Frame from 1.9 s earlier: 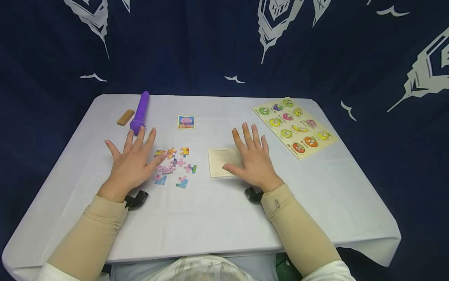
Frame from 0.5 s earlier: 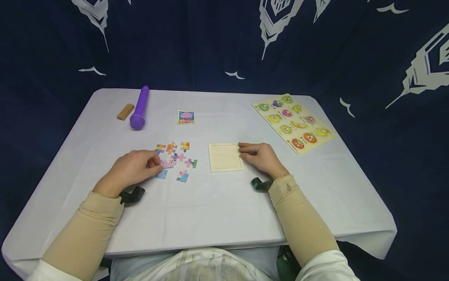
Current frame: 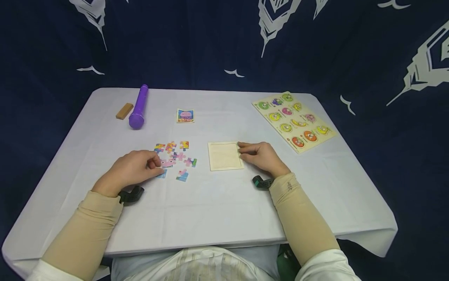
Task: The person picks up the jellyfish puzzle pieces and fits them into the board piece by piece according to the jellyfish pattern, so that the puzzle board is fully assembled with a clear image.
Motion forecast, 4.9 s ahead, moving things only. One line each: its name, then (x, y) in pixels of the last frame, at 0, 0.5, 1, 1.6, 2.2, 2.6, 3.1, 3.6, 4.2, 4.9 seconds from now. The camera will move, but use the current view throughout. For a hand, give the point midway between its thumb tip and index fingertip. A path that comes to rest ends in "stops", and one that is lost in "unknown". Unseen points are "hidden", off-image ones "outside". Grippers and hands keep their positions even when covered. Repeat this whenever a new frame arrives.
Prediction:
blue and pink corner puzzle piece: (163, 174) (163, 174) (162, 173) (163, 173) (164, 173) (166, 173) (170, 168) (182, 157) (212, 148) (229, 151)
left hand: (165, 170) (166, 174) (167, 175) (168, 175) (171, 173) (172, 169) (173, 163) (182, 156) (213, 146) (231, 146)

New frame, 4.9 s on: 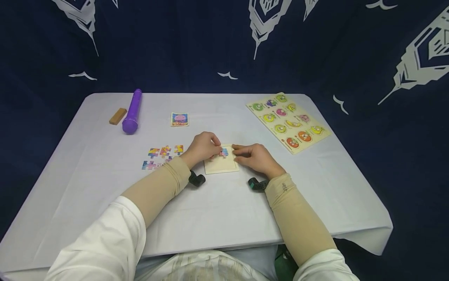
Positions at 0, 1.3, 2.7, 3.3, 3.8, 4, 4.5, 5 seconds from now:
left hand: (225, 148) (229, 152) (158, 159) (163, 164) (165, 165) (165, 164) (167, 164) (170, 164)

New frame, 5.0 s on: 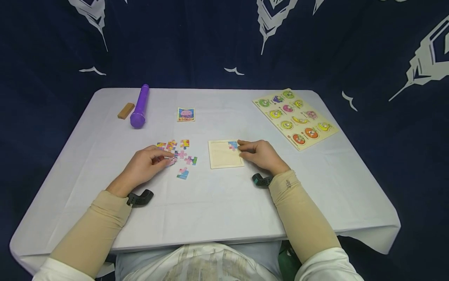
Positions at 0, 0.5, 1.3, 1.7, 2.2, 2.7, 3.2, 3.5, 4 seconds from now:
pink jellyfish face puzzle piece: (172, 160) (172, 158) (172, 155) (172, 152) (174, 152) (181, 154) (199, 147) (212, 148) (225, 146)
left hand: (176, 159) (174, 156) (173, 151) (172, 151) (173, 150) (181, 152) (200, 145) (213, 144) (226, 142)

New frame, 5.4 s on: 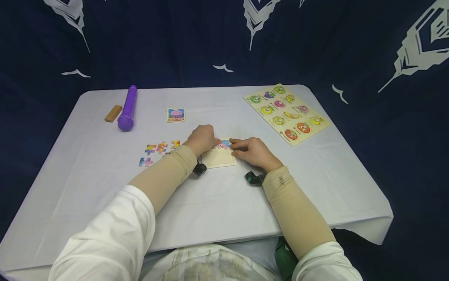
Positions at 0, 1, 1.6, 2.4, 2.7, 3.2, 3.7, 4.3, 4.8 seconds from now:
left hand: (221, 141) (221, 140) (174, 143) (180, 174) (179, 170) stops

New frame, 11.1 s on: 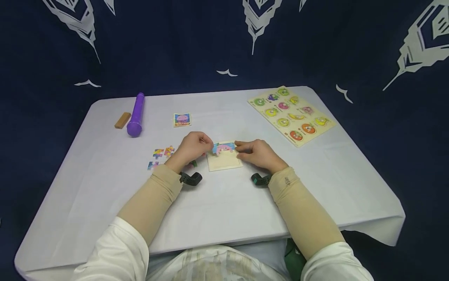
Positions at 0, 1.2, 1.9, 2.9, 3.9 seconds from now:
left hand: (217, 146) (215, 145) (216, 146) (218, 150) (161, 145)

